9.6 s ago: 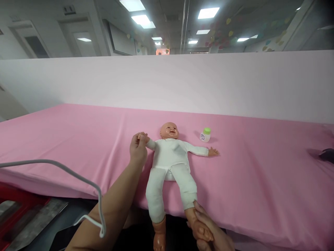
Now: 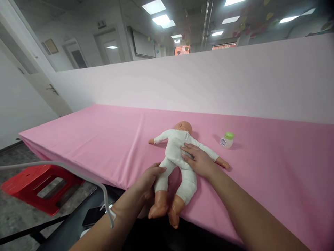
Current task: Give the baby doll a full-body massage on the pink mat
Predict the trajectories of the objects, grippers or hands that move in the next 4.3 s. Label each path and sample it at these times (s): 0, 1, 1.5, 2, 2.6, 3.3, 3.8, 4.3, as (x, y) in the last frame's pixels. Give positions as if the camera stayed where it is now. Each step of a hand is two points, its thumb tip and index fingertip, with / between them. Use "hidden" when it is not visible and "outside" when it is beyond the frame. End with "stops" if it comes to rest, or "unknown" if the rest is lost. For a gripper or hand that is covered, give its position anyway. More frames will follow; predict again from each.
right hand: (183, 156)/(180, 148) (184, 176)/(176, 167) (183, 166)/(181, 155) (181, 160)/(182, 149) (179, 158)/(184, 144) (181, 145)/(186, 136) stops

